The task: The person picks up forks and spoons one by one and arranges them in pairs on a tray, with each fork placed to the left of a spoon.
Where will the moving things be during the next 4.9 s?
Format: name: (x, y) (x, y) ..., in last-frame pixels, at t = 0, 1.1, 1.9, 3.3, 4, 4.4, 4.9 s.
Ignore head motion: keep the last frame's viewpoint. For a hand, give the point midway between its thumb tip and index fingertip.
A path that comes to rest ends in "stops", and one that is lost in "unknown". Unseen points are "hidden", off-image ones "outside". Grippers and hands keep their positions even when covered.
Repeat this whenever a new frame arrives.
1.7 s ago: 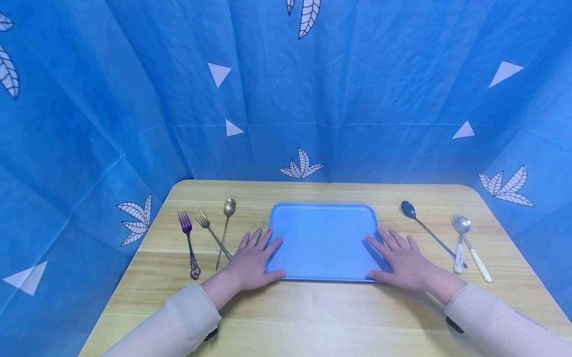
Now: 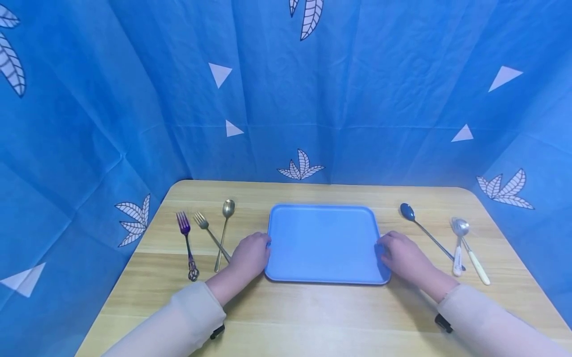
left hand: (265, 246) (264, 247) (264, 246) (225, 225) (212, 227) (210, 229) (206, 234)

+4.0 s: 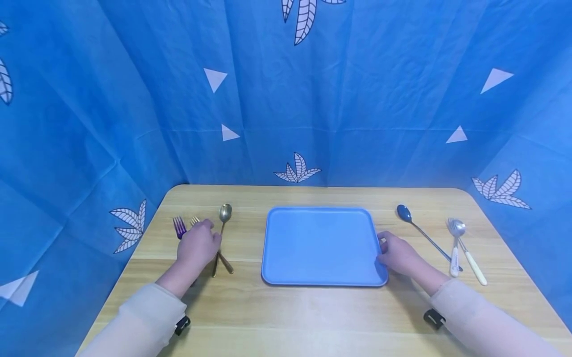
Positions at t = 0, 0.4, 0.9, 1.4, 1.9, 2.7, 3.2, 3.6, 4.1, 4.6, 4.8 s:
left hand: (209, 231) (207, 233) (203, 239) (201, 236) (203, 240) (204, 235) (204, 243) (206, 241) (207, 244) (209, 242) (211, 242)

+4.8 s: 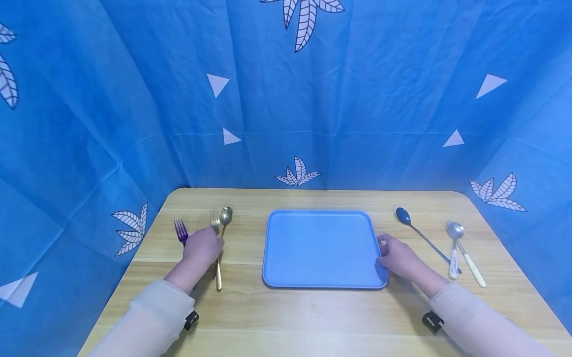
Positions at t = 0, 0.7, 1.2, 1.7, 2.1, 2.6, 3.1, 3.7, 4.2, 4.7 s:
gold fork: (217, 251) (229, 249) (234, 252) (242, 253) (249, 252) (257, 250) (262, 249) (269, 247) (274, 246) (277, 248)
left hand: (213, 245) (225, 242) (231, 244) (238, 243) (245, 243) (255, 238) (259, 240) (265, 238) (269, 233) (272, 240)

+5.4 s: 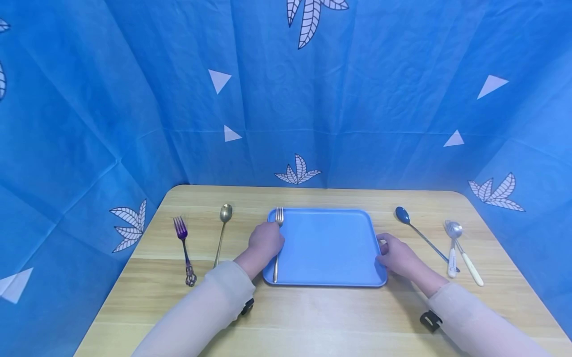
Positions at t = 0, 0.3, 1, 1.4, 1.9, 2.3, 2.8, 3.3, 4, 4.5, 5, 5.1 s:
left hand: (273, 238) (274, 240) (273, 242) (274, 242) (272, 241) (265, 235) (254, 231) (243, 224) (224, 225) (219, 229) (218, 233) (218, 234)

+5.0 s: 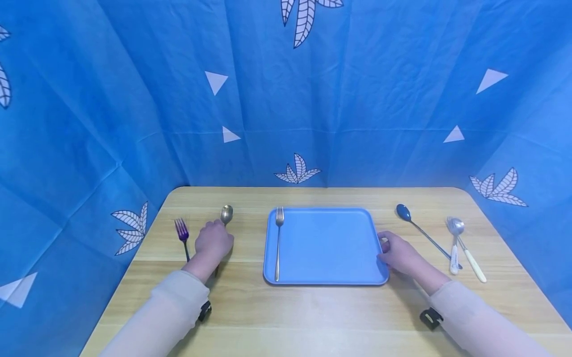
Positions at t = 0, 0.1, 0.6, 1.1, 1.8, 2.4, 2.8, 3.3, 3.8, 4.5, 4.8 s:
long gold spoon: (222, 240) (222, 240) (223, 240) (224, 242) (229, 244) (233, 245) (236, 245) (243, 243) (247, 242) (256, 241) (259, 241)
left hand: (219, 234) (219, 234) (219, 235) (220, 235) (225, 236) (231, 240) (234, 240) (240, 238) (246, 236) (256, 235) (258, 235)

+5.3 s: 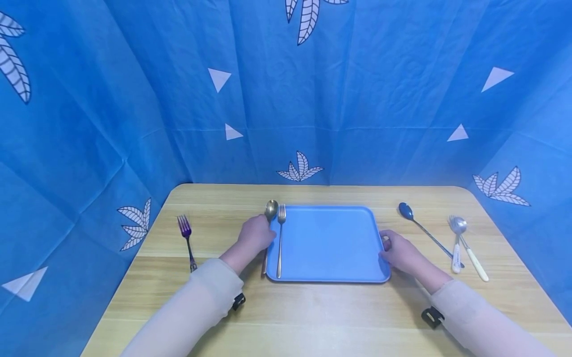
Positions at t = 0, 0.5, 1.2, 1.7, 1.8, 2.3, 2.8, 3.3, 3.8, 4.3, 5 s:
long gold spoon: (268, 238) (274, 238) (281, 239) (285, 238) (285, 238) (288, 240) stops
left hand: (267, 232) (273, 234) (279, 237) (283, 236) (283, 236) (285, 238) (287, 237) (289, 240) (289, 238) stops

